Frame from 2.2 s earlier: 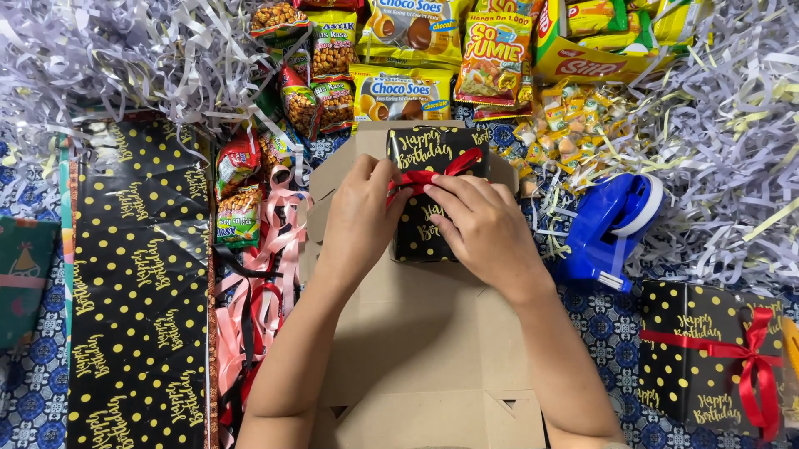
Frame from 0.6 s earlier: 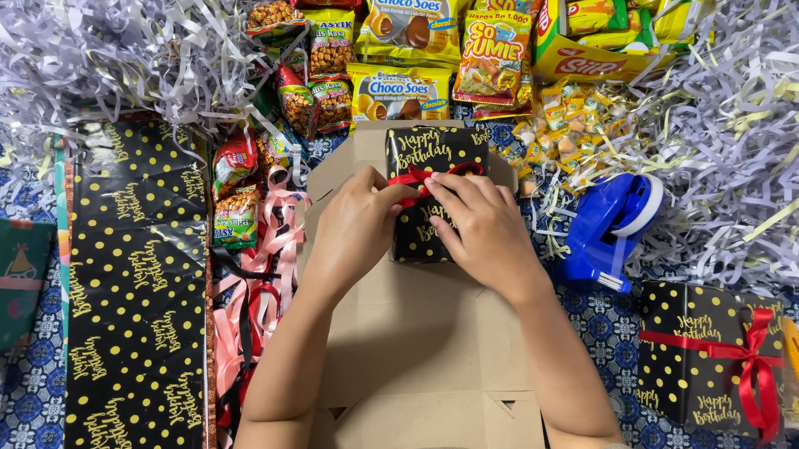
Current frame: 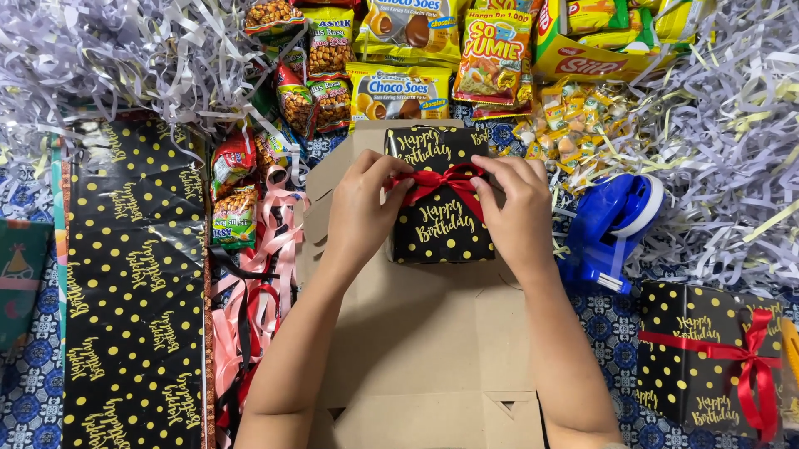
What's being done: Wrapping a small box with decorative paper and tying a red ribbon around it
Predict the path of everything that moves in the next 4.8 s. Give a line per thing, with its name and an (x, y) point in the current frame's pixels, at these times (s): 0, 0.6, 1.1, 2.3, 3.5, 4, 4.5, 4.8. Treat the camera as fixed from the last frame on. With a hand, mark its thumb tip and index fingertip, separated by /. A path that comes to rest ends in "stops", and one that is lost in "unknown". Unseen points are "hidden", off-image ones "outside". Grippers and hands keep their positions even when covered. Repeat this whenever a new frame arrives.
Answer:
left hand: (408, 181)/(408, 172) (404, 180)/(406, 176) (404, 181)/(406, 175) (408, 183)/(408, 171) (397, 183)/(375, 166) (391, 181)/(376, 160) (387, 185)/(384, 161) (406, 196)/(395, 181)
right hand: (476, 177)/(473, 160) (475, 179)/(472, 176) (477, 182)/(470, 178) (472, 179)/(479, 151) (502, 186)/(496, 166) (509, 190)/(495, 160) (514, 182)/(503, 154) (496, 192)/(492, 173)

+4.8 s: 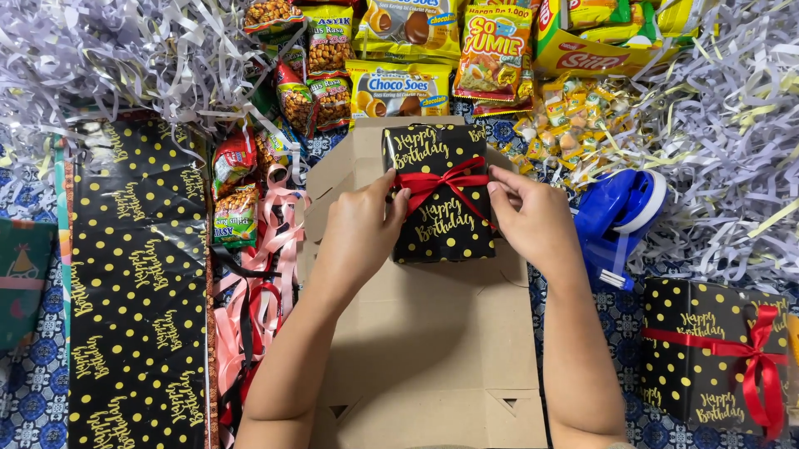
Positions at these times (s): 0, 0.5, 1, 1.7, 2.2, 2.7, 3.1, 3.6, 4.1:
left hand: (405, 193)/(394, 178) (389, 179)/(366, 170) (407, 192)/(387, 187) (388, 187)/(376, 170) (393, 185)/(382, 162) (395, 198)/(410, 177) (411, 195)/(406, 177) (415, 192)/(412, 185) (408, 173)/(401, 164)
right hand: (496, 188)/(492, 169) (500, 188)/(492, 171) (498, 187)/(490, 173) (502, 180)/(499, 158) (503, 181)/(498, 159) (467, 196)/(457, 185) (457, 198)/(449, 187) (458, 201)/(452, 191) (455, 205)/(449, 192)

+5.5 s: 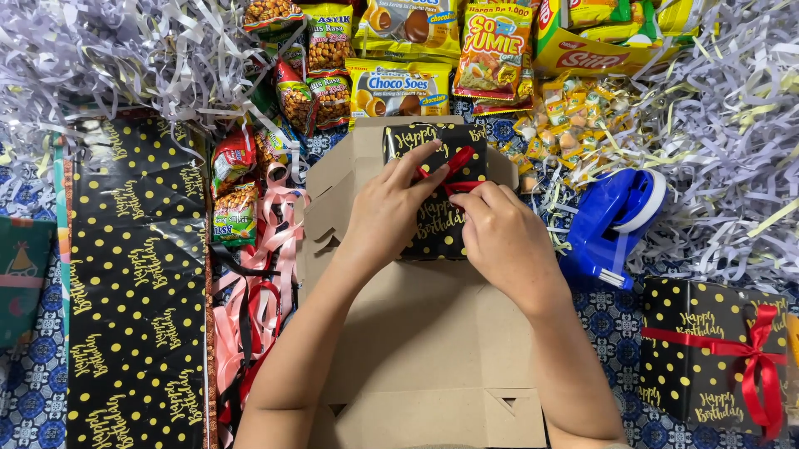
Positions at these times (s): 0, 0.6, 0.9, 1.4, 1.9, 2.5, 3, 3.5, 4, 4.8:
left hand: (421, 194)/(442, 172) (401, 184)/(437, 181) (410, 191)/(438, 180) (411, 189)/(439, 176) (431, 194)/(440, 175) (439, 202)/(441, 167) (442, 202)/(441, 165) (441, 201)/(440, 167) (410, 172)/(408, 158) (410, 177)/(410, 176)
right hand: (471, 212)/(459, 202) (413, 237)/(429, 216) (418, 235)/(436, 224) (432, 235)/(439, 223) (450, 217)/(445, 204) (480, 211)/(471, 203) (488, 212)/(481, 206) (494, 217)/(486, 213) (468, 194)/(466, 167) (447, 201)/(434, 170)

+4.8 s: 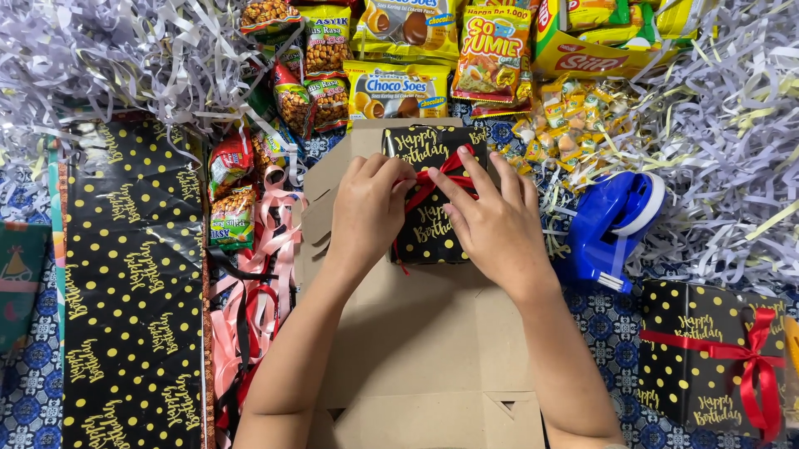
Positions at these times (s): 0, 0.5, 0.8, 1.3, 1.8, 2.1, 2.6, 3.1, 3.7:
left hand: (409, 180)/(409, 179) (397, 179)/(402, 180) (393, 179)/(400, 179) (409, 173)/(411, 169) (401, 176)/(403, 174) (399, 175)/(402, 174) (402, 171)/(399, 166) (404, 174)/(393, 167) (395, 162)/(378, 138)
right hand: (447, 204)/(434, 173) (446, 204)/(431, 173) (448, 204)/(435, 174) (445, 184)/(443, 174) (439, 180)/(439, 176) (439, 180)/(439, 176) (442, 190)/(443, 156) (474, 164)/(482, 166) (525, 144)/(517, 129)

